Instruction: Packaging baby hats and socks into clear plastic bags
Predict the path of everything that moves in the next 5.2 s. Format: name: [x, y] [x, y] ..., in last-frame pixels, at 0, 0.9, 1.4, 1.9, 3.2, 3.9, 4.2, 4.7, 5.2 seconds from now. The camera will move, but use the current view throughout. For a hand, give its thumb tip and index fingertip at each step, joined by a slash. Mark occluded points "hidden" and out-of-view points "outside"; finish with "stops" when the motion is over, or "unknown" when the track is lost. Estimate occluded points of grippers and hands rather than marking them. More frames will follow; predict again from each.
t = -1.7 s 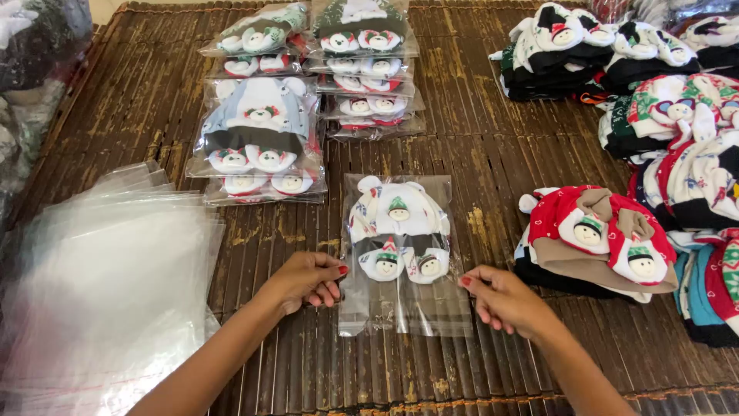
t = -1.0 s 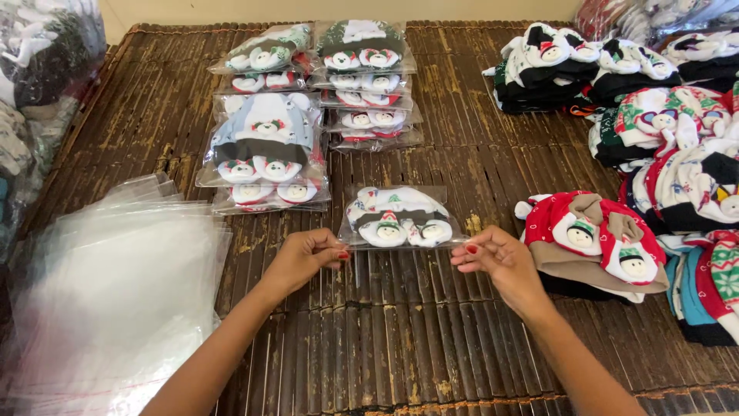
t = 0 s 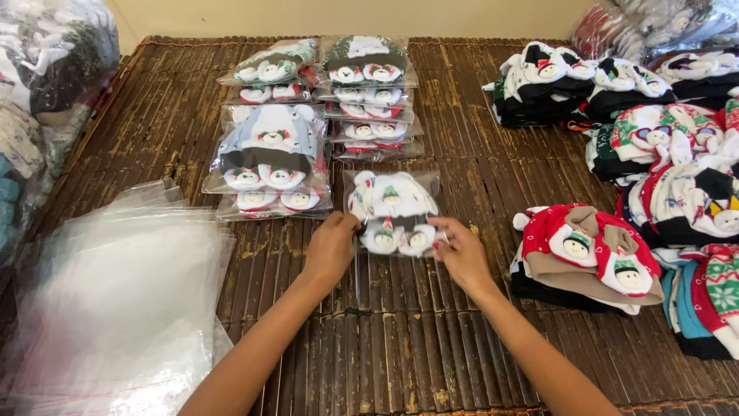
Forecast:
bagged white baby hat and socks set: [393, 213] [382, 185] stops
red and white baby hat with tan brim: [580, 254] [580, 254] [576, 237] [599, 219] [405, 288] [413, 289] [405, 284] [412, 288] [412, 287]
red and white snowman baby sock: [575, 239] [575, 239] [572, 237] hidden [390, 300] [391, 301] [391, 299] hidden hidden
red and white snowman baby sock: [624, 265] [624, 265] hidden hidden [434, 309] [473, 283] [481, 275] stops
left hand: [347, 234]/[355, 231] [374, 241]/[382, 218] [397, 244]/[408, 216] [407, 264]/[422, 256] [374, 265]/[359, 215] [374, 278]/[386, 270] [366, 273]/[378, 254] [398, 342]/[397, 317] [390, 320]/[392, 313]
right hand: [437, 246]/[429, 220] [433, 230]/[432, 201] [564, 269]/[559, 243] [628, 229]/[634, 228] [435, 285]/[434, 264] [480, 270]/[475, 259] [410, 311]/[402, 283] [463, 261]/[451, 248] [473, 261]/[466, 244]

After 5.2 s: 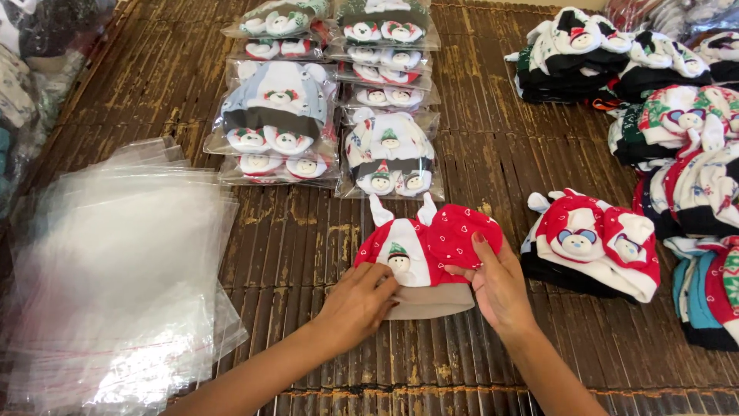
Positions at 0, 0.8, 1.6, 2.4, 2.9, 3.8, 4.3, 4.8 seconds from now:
red and white snowman baby sock: [489, 254] [489, 254] [489, 254] [489, 254] [489, 254] [486, 252] [485, 279] [437, 311]
left hand: [389, 295]/[392, 289] [411, 296]/[431, 277] [395, 300]/[413, 273] [396, 293]/[415, 274] [396, 289]/[416, 268] [423, 299]/[424, 290] [428, 283]/[436, 282] [435, 283]/[448, 270]
right hand: [477, 240]/[471, 222] [400, 325]/[401, 303] [386, 329]/[392, 321] [408, 332]/[403, 318] [405, 347]/[403, 333] [492, 304]/[483, 255] [489, 297]/[489, 254] [438, 321]/[436, 296]

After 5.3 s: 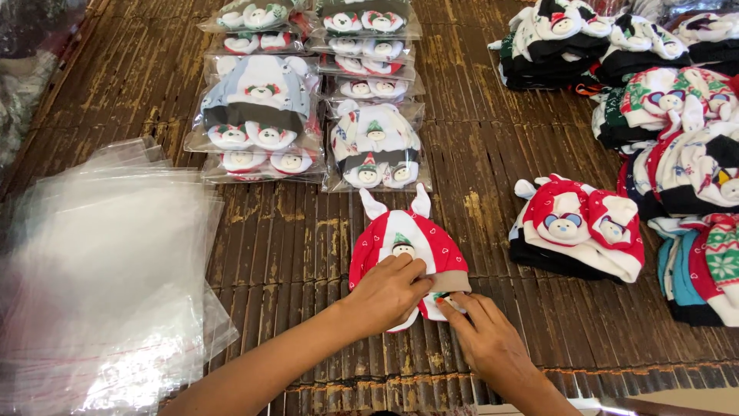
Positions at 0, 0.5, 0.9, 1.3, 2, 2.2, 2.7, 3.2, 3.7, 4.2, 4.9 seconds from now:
red and white baby hat with tan brim: [409, 252] [408, 252] [406, 251] [405, 251] [404, 252] [405, 251] [404, 250] [404, 250] [402, 251] [402, 256] [392, 255]
red and white snowman baby sock: [401, 321] [401, 321] [401, 321] [401, 321] [401, 321] [401, 321] [401, 321] [385, 311] stops
left hand: [418, 292]/[427, 281] [414, 285]/[435, 275] [410, 289]/[432, 279] [408, 287]/[432, 285] [399, 293]/[411, 271] [381, 297]/[400, 276] [362, 295]/[373, 277] [360, 300]/[379, 281] [356, 318]/[377, 300] [360, 285]/[373, 249] [344, 294]/[363, 269]
right hand: [456, 325]/[441, 302] [453, 310]/[452, 303] [438, 316]/[445, 296] [443, 308]/[443, 305] [445, 293]/[443, 283] [436, 295]/[437, 292] [412, 305]/[412, 300] [390, 302]/[399, 304] [394, 289]/[405, 287] [460, 266]/[456, 249] [424, 290]/[413, 262]

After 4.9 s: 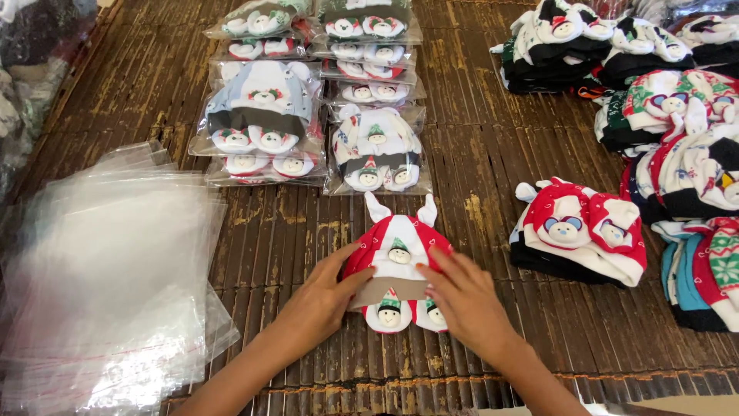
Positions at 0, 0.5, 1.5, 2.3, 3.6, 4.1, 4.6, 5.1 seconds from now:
red and white baby hat with tan brim: [400, 259] [401, 259] [400, 263] [410, 258] [450, 304] [436, 277] [442, 287] [445, 283]
red and white snowman baby sock: [389, 313] [389, 313] [389, 313] [389, 313] [444, 357] [448, 335] [442, 345] [439, 341]
red and white snowman baby sock: [433, 313] [433, 313] [433, 313] [433, 313] [503, 345] [508, 314] [497, 316] [488, 317]
clear plastic bag: hidden [122, 285] [392, 211] [410, 217] [396, 212] [393, 207] [403, 196] [403, 196]
left hand: [351, 297]/[370, 272] [135, 309]/[132, 283] [399, 241]/[395, 219] [396, 255]/[394, 251] [416, 272]/[423, 262] [418, 256]/[419, 260] [427, 246]/[446, 228] [447, 267]/[458, 246]
right hand: [431, 294]/[420, 266] [433, 295]/[425, 267] [422, 247]/[412, 252] [435, 274]/[461, 273] [480, 317]/[467, 282] [429, 291]/[442, 245] [414, 295]/[414, 269] [409, 302]/[413, 277]

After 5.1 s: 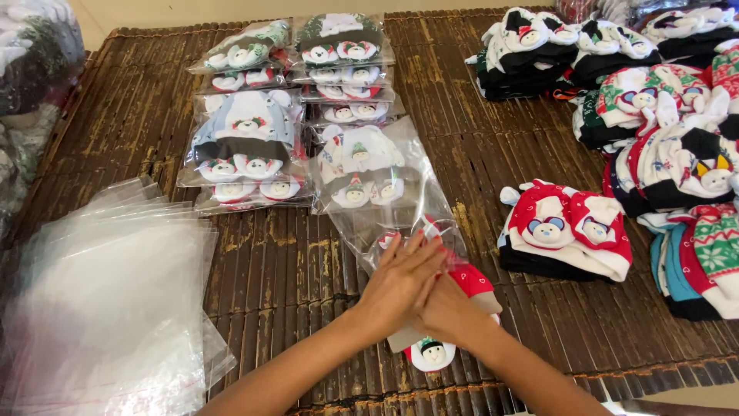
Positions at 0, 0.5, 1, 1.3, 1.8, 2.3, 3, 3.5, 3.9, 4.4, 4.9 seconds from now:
red and white baby hat with tan brim: [436, 291] [430, 287] [434, 285] [434, 284] [431, 275] [432, 272] [423, 271] [420, 267] [405, 274] [415, 281] [409, 255]
red and white snowman baby sock: [431, 352] [427, 348] [435, 348] [436, 347] [444, 331] [454, 325] [457, 332] [449, 339] [442, 344] [432, 352] hidden
red and white snowman baby sock: [465, 336] [464, 333] [478, 326] [477, 326] [478, 292] [481, 279] [481, 283] [481, 281] [454, 287] [466, 319] [458, 293]
clear plastic bag: [387, 208] [386, 213] [392, 211] [393, 209] [380, 217] [382, 232] [384, 248] [394, 249] [393, 255] [407, 269] [407, 251]
left hand: [436, 275]/[445, 253] [440, 269]/[442, 246] [431, 285]/[437, 252] [426, 286]/[435, 258] [426, 276]/[424, 238] [424, 277]/[435, 233] [458, 305]/[464, 260] [467, 307]/[473, 264] [464, 333]/[475, 293] [430, 340]/[450, 308] [418, 330]/[439, 301]
right hand: [402, 313]/[404, 288] [415, 301]/[415, 284] [494, 296]/[493, 284] [477, 306]/[489, 295] [478, 298]/[475, 286] [459, 289]/[465, 267] [457, 302]/[457, 274] [421, 394]/[420, 368] unknown

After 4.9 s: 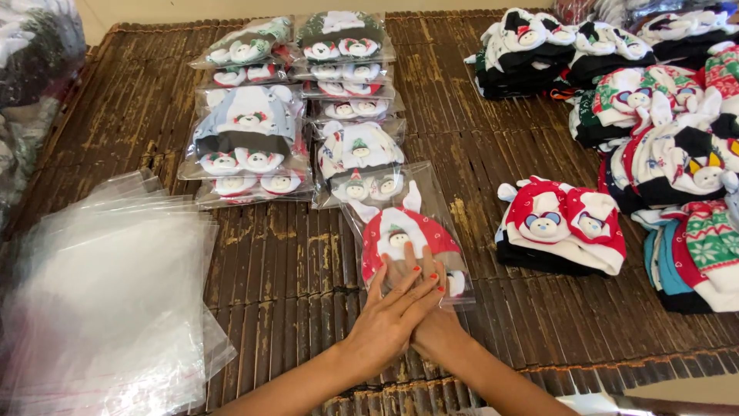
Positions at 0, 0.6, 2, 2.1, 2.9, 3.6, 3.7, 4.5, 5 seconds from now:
red and white baby hat with tan brim: [406, 247] [395, 246] [396, 235] [397, 236] [397, 221] [392, 223] [391, 225] [400, 171] [360, 136]
red and white snowman baby sock: hidden hidden [380, 283] [380, 286] [380, 257] [367, 264] [367, 265] [373, 223] hidden
red and white snowman baby sock: [455, 283] [442, 282] [428, 276] [429, 279] [435, 252] [414, 271] [415, 273] [423, 223] [390, 172]
clear plastic bag: [404, 243] [397, 253] [400, 268] [401, 270] [400, 232] [394, 240] [393, 242] [402, 184] [361, 149]
left hand: [415, 320]/[436, 291] [406, 342]/[436, 307] [351, 294]/[347, 293] [352, 303]/[351, 300] [336, 276]/[338, 277] [338, 255]/[332, 252] [341, 255]/[330, 236] [353, 212]/[343, 174] [352, 198]/[368, 163]
right hand: [381, 298]/[386, 265] [369, 284]/[370, 251] [466, 284]/[466, 293] [464, 286]/[464, 294] [477, 267]/[472, 268] [450, 273]/[454, 249] [448, 281]/[452, 248] [453, 226]/[451, 199] [420, 174]/[407, 160]

